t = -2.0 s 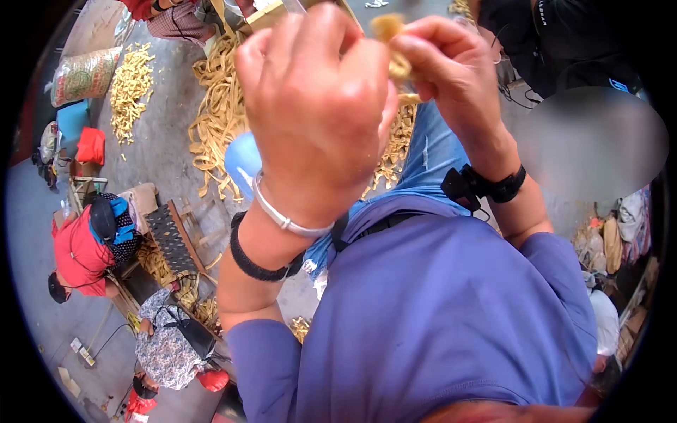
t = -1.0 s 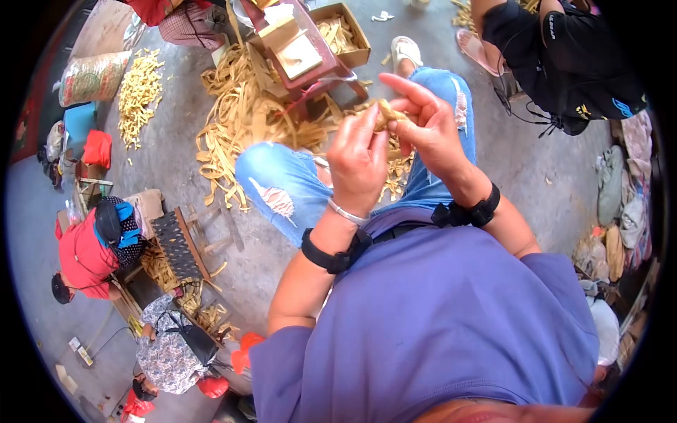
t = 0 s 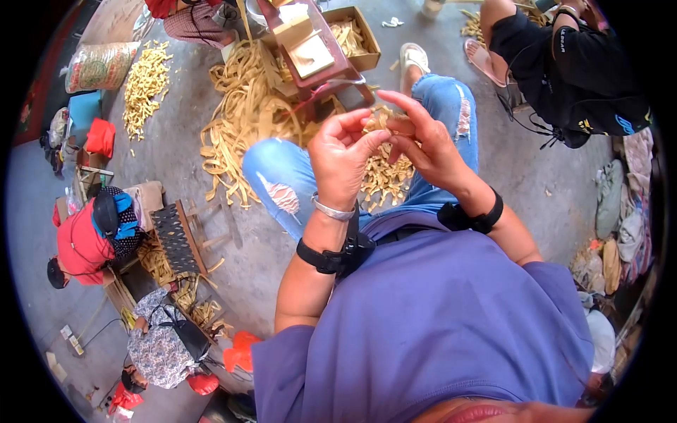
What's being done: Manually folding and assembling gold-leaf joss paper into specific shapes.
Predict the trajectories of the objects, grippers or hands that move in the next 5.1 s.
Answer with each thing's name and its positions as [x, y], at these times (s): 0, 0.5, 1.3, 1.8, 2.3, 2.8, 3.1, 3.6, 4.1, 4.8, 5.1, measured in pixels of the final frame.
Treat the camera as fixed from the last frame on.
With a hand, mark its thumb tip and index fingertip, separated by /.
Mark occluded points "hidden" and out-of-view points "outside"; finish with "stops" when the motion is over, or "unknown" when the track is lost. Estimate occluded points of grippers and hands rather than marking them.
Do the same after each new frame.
golden-yellow paper strip: [379, 123] [374, 140] [351, 129] [331, 97] [331, 75] [302, 41] [318, 69] [393, 77] [396, 105] [382, 98] [373, 104]
left hand: [385, 133]/[369, 111] [360, 135]/[355, 131] [330, 114]/[333, 120] [344, 104]/[341, 87] [328, 75]/[327, 79] [296, 46]/[298, 49] [311, 59]/[321, 67] [392, 80]/[392, 73] [382, 92]/[379, 86] [371, 108]/[364, 100] [371, 120]/[369, 87]
right hand: [392, 136]/[384, 104] [383, 150]/[385, 138] [386, 147]/[389, 145] [368, 103]/[370, 98] [346, 74]/[345, 68] [314, 36]/[314, 33] [337, 20]/[335, 21] [405, 77]/[398, 73] [404, 100]/[393, 103] [398, 112]/[383, 96] [386, 115]/[375, 106]

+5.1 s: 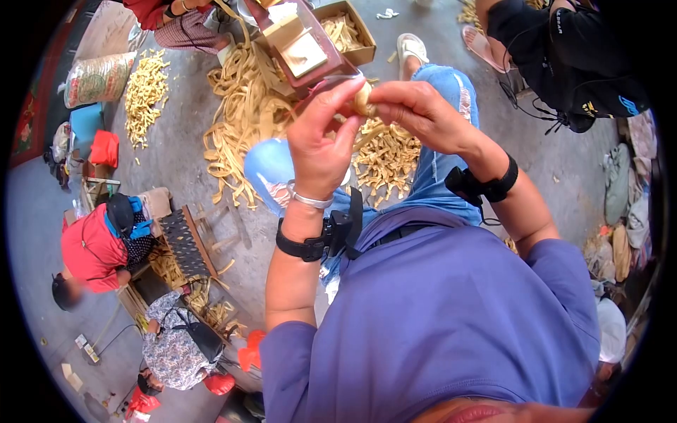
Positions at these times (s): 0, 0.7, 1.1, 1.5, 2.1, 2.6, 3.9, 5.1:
golden-yellow paper strip: [363, 100] [380, 132] [378, 140] [355, 119] [346, 101] [336, 109] [298, 68] [395, 103]
left hand: [362, 117]/[357, 84] [381, 140]/[378, 120] [357, 121]/[352, 122] [321, 106]/[311, 105] [343, 116]/[340, 113] [311, 97]/[314, 76] [287, 58]/[306, 61] [393, 106]/[386, 104]
right hand: [377, 110]/[365, 102] [386, 138]/[363, 111] [389, 144]/[382, 119] [392, 129]/[385, 118] [387, 104]/[382, 95] [364, 107]/[362, 101] [324, 13]/[321, 17] [396, 101]/[391, 94]

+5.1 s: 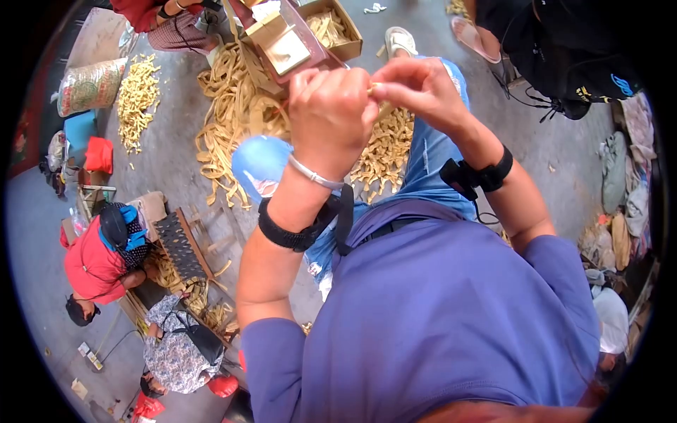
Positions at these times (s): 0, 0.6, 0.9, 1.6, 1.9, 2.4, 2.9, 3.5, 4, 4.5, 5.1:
golden-yellow paper strip: [373, 92] [380, 101] [376, 112] [349, 118] [350, 128] [325, 116] [294, 60] [275, 44] [325, 58] [393, 85] [379, 103]
left hand: [372, 94]/[364, 93] [373, 108]/[362, 112] [365, 122]/[363, 112] [357, 125]/[338, 105] [337, 129]/[332, 131] [296, 120]/[295, 105] [284, 62]/[285, 62] [264, 50]/[270, 52] [313, 57]/[336, 56] [381, 96]/[376, 87] [362, 101]/[355, 95]
right hand: [375, 90]/[370, 83] [397, 112]/[384, 102] [383, 122]/[383, 98] [368, 123]/[369, 100] [362, 131]/[364, 112] [363, 107]/[359, 100] [307, 53]/[303, 48] [297, 24]/[300, 23] [331, 57]/[323, 53] [401, 60]/[389, 55] [393, 107]/[376, 109]

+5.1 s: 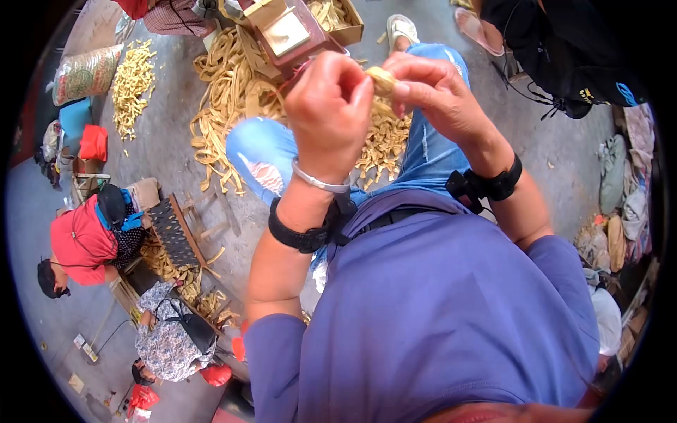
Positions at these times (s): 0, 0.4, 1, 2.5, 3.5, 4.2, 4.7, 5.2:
golden-yellow paper strip: [381, 80] [379, 104] [350, 99] [306, 66] [369, 60] [364, 76] [339, 88] [295, 41]
left hand: [363, 78]/[356, 71] [378, 101]/[368, 104] [325, 97]/[331, 80] [306, 45]/[315, 52] [366, 62]/[363, 57] [360, 72]/[359, 74] [322, 60]/[312, 38] [288, 43]/[291, 56]
right hand: [397, 84]/[377, 87] [392, 108]/[376, 76] [388, 100]/[381, 94] outside/[304, 2] [380, 57]/[377, 62] [380, 81]/[370, 71] [370, 83]/[369, 74] [310, 35]/[309, 31]

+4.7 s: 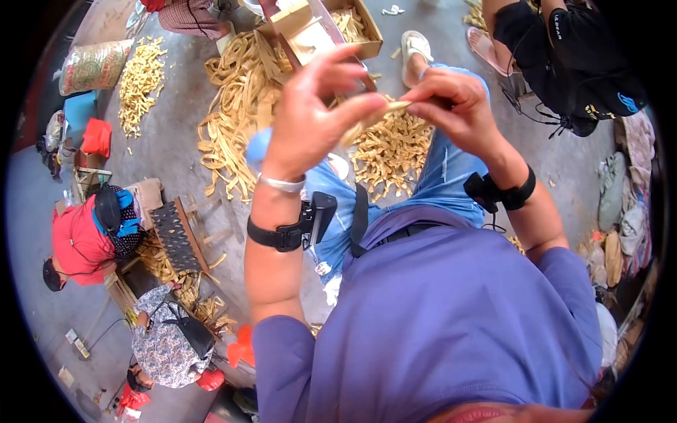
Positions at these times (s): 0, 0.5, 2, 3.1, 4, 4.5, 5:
golden-yellow paper strip: [379, 111] [331, 56] [440, 82] [423, 123] [427, 128] [419, 132] [427, 141]
left hand: [370, 83]/[358, 57] [324, 57]/[326, 71] [431, 85]/[427, 80] [415, 126]/[415, 125] [417, 137]/[416, 132] [413, 138]/[415, 132] [417, 139]/[421, 130]
right hand: [410, 110]/[409, 101] [347, 51]/[345, 47] [443, 61]/[436, 67] [423, 119]/[417, 111] [443, 115]/[437, 96] [422, 135]/[416, 118] [431, 144]/[430, 128]

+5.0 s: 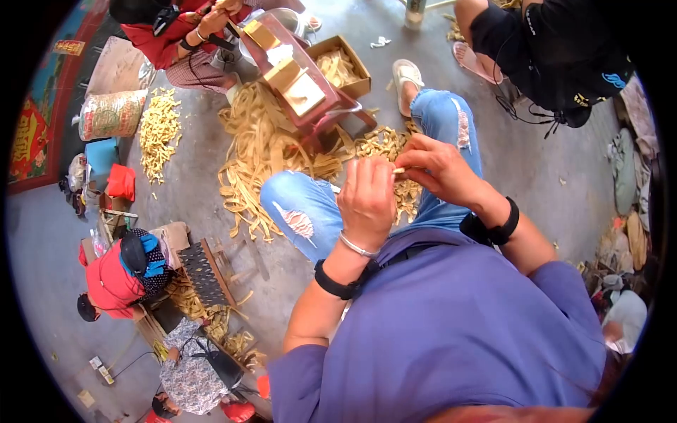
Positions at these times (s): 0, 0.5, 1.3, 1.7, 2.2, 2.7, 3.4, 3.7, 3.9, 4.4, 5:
golden-yellow paper strip: [399, 171] [387, 167] [356, 185] [334, 175] [320, 124] [287, 85] [343, 111] [389, 133] [389, 133] [389, 157] [387, 160]
left hand: [388, 171]/[390, 164] [392, 175]/[384, 169] [364, 188]/[355, 162] [318, 162]/[338, 153] [315, 128]/[317, 126] [286, 88]/[288, 88] [334, 109]/[347, 110] [384, 135]/[380, 134] [381, 147]/[375, 144] [381, 160]/[376, 152] [391, 174]/[383, 157]
right hand: [405, 173]/[402, 159] [399, 174]/[386, 167] [384, 181]/[383, 175] [374, 158]/[371, 152] [332, 118]/[331, 113] [296, 76]/[298, 75] [349, 115]/[342, 114] [393, 116]/[388, 115] [390, 111]/[382, 110] [392, 163]/[387, 142] [397, 168]/[390, 129]

